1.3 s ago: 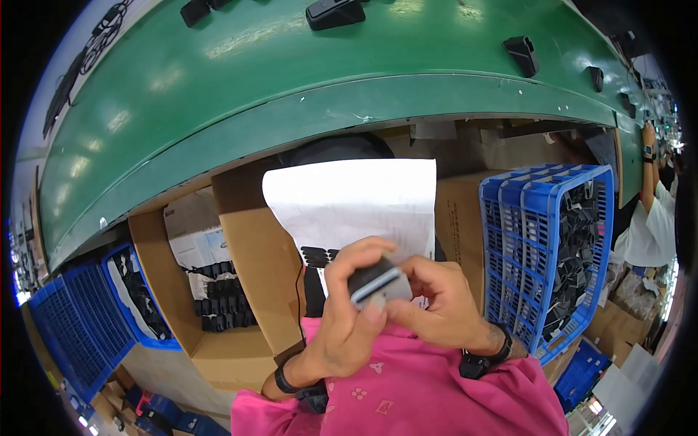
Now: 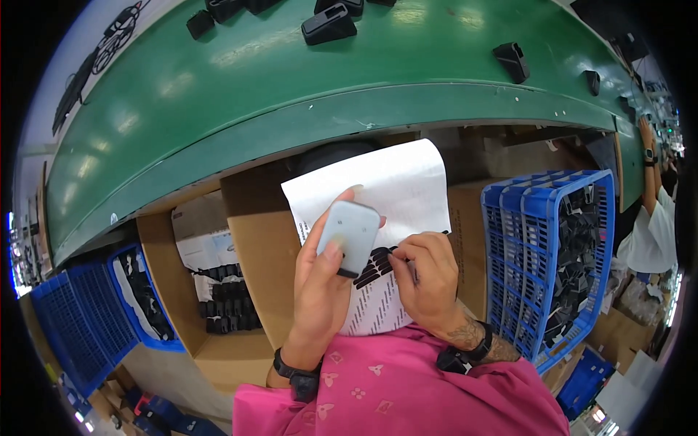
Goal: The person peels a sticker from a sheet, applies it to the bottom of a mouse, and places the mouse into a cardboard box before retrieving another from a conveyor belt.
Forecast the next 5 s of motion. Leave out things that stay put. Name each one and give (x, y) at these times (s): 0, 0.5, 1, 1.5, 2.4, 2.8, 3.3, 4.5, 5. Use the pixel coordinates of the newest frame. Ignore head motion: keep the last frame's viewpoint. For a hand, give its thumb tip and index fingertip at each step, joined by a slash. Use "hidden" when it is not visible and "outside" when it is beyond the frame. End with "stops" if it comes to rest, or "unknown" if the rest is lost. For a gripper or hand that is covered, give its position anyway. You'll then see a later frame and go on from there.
black mouse with grey bottom: (349, 238) (381, 258) (406, 272) (403, 272) (394, 269) (267, 265) (204, 300) hidden hidden
black strip sticker: hidden (425, 269) (411, 270) (407, 269) (396, 261) hidden hidden hidden hidden
black mouse with grey bottom: hidden hidden hidden hidden hidden hidden hidden (195, 28) outside
bunch of black mice: (332, 17) (332, 17) (332, 17) (332, 17) (332, 17) (332, 17) (332, 17) (332, 17) outside
left hand: (345, 243)/(345, 200) (396, 271)/(377, 219) (414, 287)/(402, 239) (413, 286)/(400, 239) (398, 281)/(391, 239) (267, 260)/(266, 250) (212, 298)/(199, 297) (212, 39)/(182, 12) outside
right hand: (401, 260)/(407, 254) (447, 269)/(450, 260) (438, 273)/(437, 265) (433, 272)/(434, 265) (433, 250)/(431, 237) (523, 139)/(504, 134) (523, 95)/(521, 106) (444, 98)/(463, 90) (340, 25)/outside

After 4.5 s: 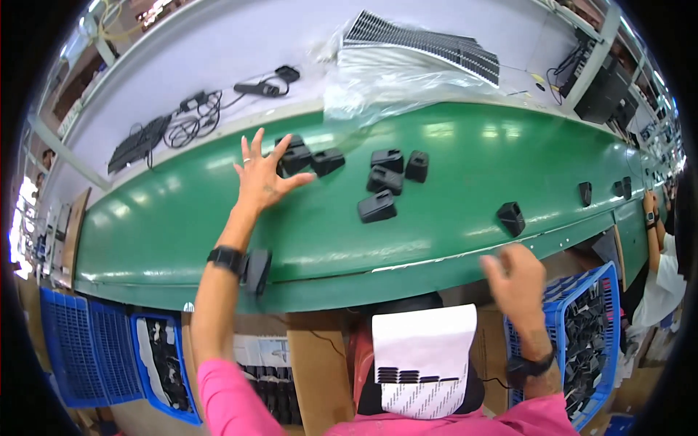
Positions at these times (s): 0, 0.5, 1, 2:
black mouse with grey bottom: (297, 160) (377, 149) (469, 167) (445, 351)
bunch of black mice: (387, 181) (444, 171) (536, 183) (536, 183)
left hand: (313, 179)/(285, 138) (404, 157)/(385, 141) (469, 172)/(455, 157) (440, 359)/(446, 322)
right hand: (489, 262)/(502, 255) (417, 191)/(427, 159) (466, 371)/(472, 356) (469, 381)/(465, 373)

